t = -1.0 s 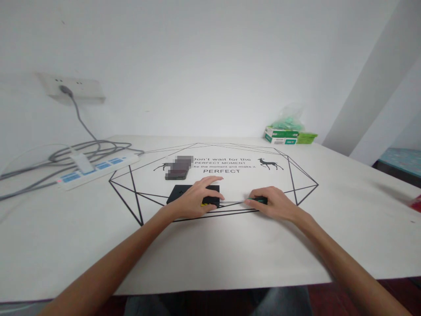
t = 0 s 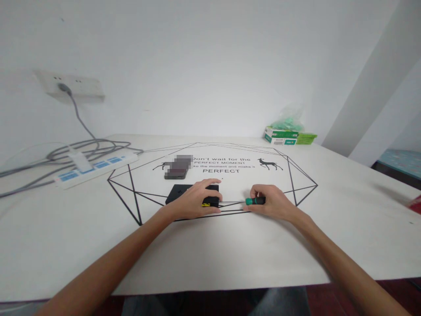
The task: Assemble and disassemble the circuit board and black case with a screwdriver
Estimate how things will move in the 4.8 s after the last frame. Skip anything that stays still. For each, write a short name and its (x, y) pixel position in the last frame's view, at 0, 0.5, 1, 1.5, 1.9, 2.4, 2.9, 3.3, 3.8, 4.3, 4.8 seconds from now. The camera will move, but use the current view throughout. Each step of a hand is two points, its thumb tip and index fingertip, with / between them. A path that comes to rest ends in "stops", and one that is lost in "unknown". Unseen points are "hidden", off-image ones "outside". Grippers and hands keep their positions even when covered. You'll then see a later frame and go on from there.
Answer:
green and black screwdriver: (253, 201) (254, 199) (255, 198) (262, 188) (265, 185) (263, 188) (262, 188) (265, 186) (265, 186) (261, 192) (261, 193)
black case: (196, 197) (196, 196) (195, 197) (197, 196) (197, 196) (193, 198) (217, 199) (215, 199) (205, 201) (205, 201) (204, 197)
left hand: (219, 211)/(220, 204) (220, 204)/(222, 203) (222, 202)/(223, 201) (223, 182)/(224, 184) (220, 181)/(221, 176) (206, 201)/(206, 180) (206, 185)/(216, 175) (202, 206)/(232, 206) (219, 220)/(228, 197) (224, 222)/(222, 193) (225, 215)/(219, 191)
right hand: (244, 208)/(255, 203) (244, 201)/(256, 205) (246, 198)/(257, 203) (251, 186)/(261, 195) (253, 183)/(264, 193) (251, 186)/(262, 195) (251, 187)/(261, 196) (254, 184)/(263, 193) (254, 184)/(262, 194) (250, 191)/(262, 203) (250, 191)/(262, 204)

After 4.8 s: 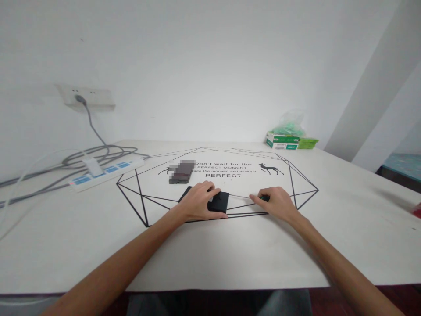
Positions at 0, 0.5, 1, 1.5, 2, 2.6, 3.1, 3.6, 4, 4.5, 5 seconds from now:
green and black screwdriver: (261, 197) (260, 197) (259, 200) (258, 202) (249, 194) (250, 191) (247, 195) (249, 192) (247, 195) (248, 192) (249, 192)
left hand: (227, 218)/(221, 194) (227, 218)/(222, 194) (227, 217)/(220, 194) (225, 220)/(220, 196) (219, 213)/(214, 190) stops
right hand: (250, 195)/(263, 208) (251, 196)/(261, 207) (254, 199)/(258, 206) (249, 204)/(257, 203) (240, 200)/(251, 196) (245, 190)/(248, 197) (240, 199)/(248, 197) (243, 195)/(251, 202) (243, 191)/(253, 201) (243, 195)/(252, 198) (243, 193)/(250, 199)

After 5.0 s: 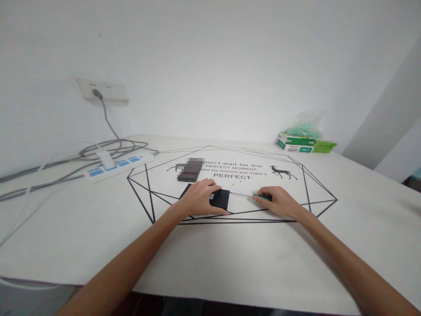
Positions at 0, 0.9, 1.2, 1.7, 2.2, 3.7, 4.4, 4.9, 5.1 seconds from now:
green and black screwdriver: (260, 196) (259, 198) (261, 195) (258, 197) (258, 198) (261, 209) stops
left hand: (228, 216)/(221, 192) (228, 215)/(225, 190) (229, 218)/(226, 193) (232, 216)/(231, 194) stops
right hand: (254, 197)/(260, 203) (251, 202)/(261, 202) (254, 196)/(258, 201) (251, 202)/(257, 198) (252, 202)/(262, 201) (254, 213)/(271, 218) (254, 214)/(272, 213) stops

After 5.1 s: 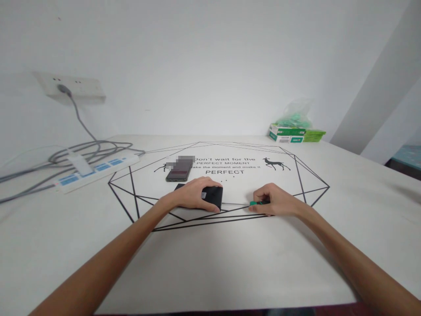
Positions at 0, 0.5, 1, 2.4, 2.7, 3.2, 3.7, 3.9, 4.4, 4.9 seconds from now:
right hand: (249, 209)/(267, 208) (249, 211)/(268, 207) (248, 210)/(266, 209) (249, 213)/(258, 204) (248, 202)/(259, 209) (248, 210)/(256, 203) (250, 210)/(261, 203) (249, 206)/(257, 202) (249, 211)/(260, 204) (249, 208)/(263, 206)

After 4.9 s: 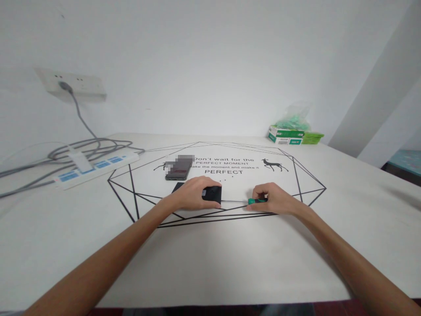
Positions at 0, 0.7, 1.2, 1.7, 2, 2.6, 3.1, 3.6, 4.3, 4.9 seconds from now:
green and black screwdriver: (255, 201) (254, 199) (256, 199) (255, 202) (255, 199) (256, 201) (256, 199) (260, 190) (266, 192) (265, 200)
black case: (199, 195) (199, 195) (199, 196) (198, 196) (197, 196) (197, 195) (196, 195) (196, 196) (199, 195) (198, 176)
left hand: (221, 207)/(221, 187) (221, 208)/(222, 188) (218, 207)/(225, 193) (217, 206)/(223, 201) (221, 208)/(223, 202) (222, 204)/(223, 201) (223, 197)/(224, 200) (223, 183)/(226, 184) (214, 209)/(215, 185) (193, 153)/(207, 160)
right hand: (247, 208)/(261, 206) (247, 206)/(259, 201) (247, 201)/(257, 206) (246, 210)/(255, 205) (247, 202)/(261, 204) (249, 209)/(260, 203) (249, 206)/(261, 201) (251, 196)/(265, 193) (257, 189)/(271, 196) (260, 177)/(272, 188)

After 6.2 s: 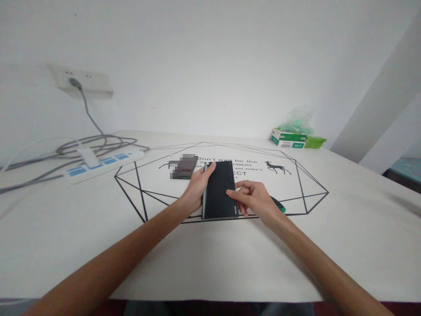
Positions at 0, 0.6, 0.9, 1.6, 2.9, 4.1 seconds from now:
green and black screwdriver: (278, 205) (278, 205) (278, 205) (278, 205) (254, 164) (253, 167)
black case: (220, 190) (246, 164) (218, 165) (212, 168) stops
green circuit board on metal base: hidden (197, 197) (194, 211) (199, 213) (215, 198) (221, 199)
left hand: (216, 165)/(220, 169) (215, 166)/(217, 179) (220, 191)/(220, 199) (220, 199)/(224, 197) (224, 211)/(227, 188) (221, 212)/(223, 190)
right hand: (225, 191)/(231, 192) (249, 163)/(258, 173) (218, 159)/(225, 167) (222, 165)/(228, 160) (248, 166)/(254, 165) (247, 159)/(257, 167)

